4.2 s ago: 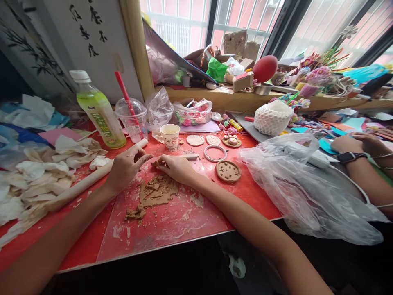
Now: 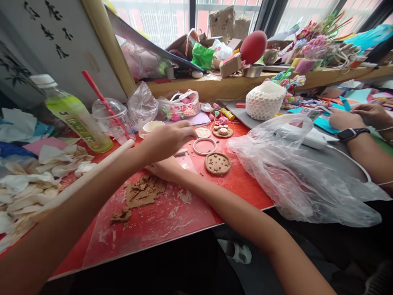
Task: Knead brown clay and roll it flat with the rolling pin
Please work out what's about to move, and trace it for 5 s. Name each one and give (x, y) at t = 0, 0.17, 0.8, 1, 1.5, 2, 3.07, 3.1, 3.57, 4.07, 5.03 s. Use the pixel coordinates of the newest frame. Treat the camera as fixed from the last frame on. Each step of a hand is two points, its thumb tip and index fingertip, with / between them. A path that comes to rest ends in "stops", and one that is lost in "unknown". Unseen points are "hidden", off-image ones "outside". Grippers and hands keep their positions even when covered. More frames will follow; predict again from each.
left hand: (192, 140)/(194, 142) (146, 145)/(150, 144) (135, 161)/(137, 163) (127, 154)/(129, 157) (131, 157)/(130, 157) (133, 158)/(131, 158) (132, 156)/(131, 156) (132, 156)/(131, 155) (193, 150)/(195, 153) (223, 150)/(222, 153) (198, 138)/(198, 141)
right hand: (143, 165)/(146, 160) (141, 164)/(145, 163) (144, 165)/(145, 164) (144, 165)/(144, 165) (143, 166)/(144, 165) (143, 166)/(144, 164) (142, 166)/(145, 164) (142, 166)/(145, 164) (140, 149)/(140, 149) unknown

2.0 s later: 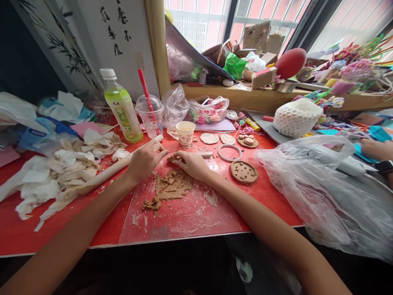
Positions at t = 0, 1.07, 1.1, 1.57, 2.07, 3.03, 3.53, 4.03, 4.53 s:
left hand: (167, 152)/(165, 152) (168, 150)/(166, 149) (168, 150)/(166, 149) (226, 154)/(226, 157) (252, 159)/(250, 162) (234, 143)/(231, 146) (165, 155)/(166, 157) (168, 157)/(170, 159) (158, 144)/(155, 151)
right hand: (173, 160)/(173, 159) (173, 160)/(174, 160) (173, 160)/(174, 160) (172, 145)/(171, 145) unknown

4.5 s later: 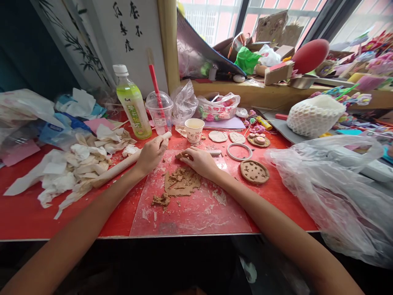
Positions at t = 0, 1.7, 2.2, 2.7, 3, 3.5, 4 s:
left hand: (167, 140)/(164, 148) (249, 157)/(248, 162) (251, 158)/(254, 161) (235, 135)/(238, 138) (178, 142)/(179, 141) (177, 156)/(177, 156) (171, 145)/(168, 149)

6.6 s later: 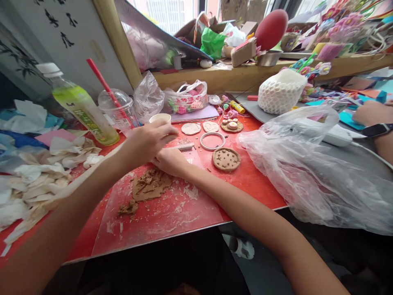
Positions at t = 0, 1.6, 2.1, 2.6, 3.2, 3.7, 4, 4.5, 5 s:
left hand: (176, 136)/(178, 137) (136, 147)/(134, 149) (140, 143)/(139, 143) (225, 155)/(221, 156) (227, 158)/(224, 158) (227, 157)/(224, 158) (217, 144)/(216, 146) (144, 159)/(145, 154) (141, 158)/(146, 161)
right hand: (149, 155)/(153, 154) (149, 160)/(150, 158) (149, 160)/(152, 158) (148, 159)/(149, 156) (147, 159)/(151, 158) (148, 160)/(151, 158) (142, 147)/(149, 149) (148, 159)/(153, 157) (148, 159)/(152, 157)

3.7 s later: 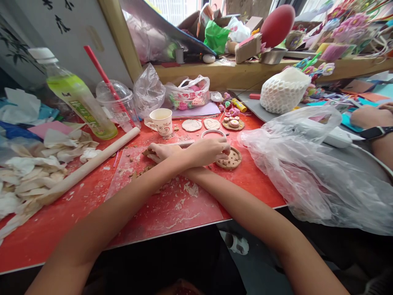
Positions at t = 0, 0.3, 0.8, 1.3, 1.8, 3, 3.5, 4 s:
left hand: (229, 155)/(225, 156) (220, 142)/(218, 143) (144, 155)/(145, 150) (141, 153)/(146, 156) (133, 144)/(133, 143) (225, 146)/(220, 149) (221, 149)/(217, 151) (172, 139)/(172, 142)
right hand: (148, 155)/(150, 154) (142, 142)/(149, 144) (147, 154)/(153, 153) stops

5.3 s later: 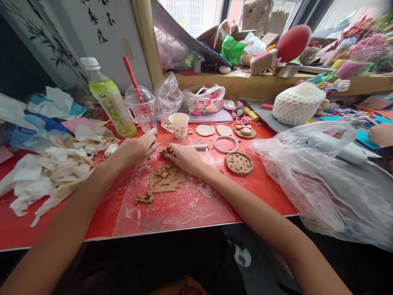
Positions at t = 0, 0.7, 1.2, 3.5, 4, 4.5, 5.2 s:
round brown clay pizza with toppings: (239, 163) (239, 163) (239, 163) (239, 162) (240, 162) (232, 140) (172, 151)

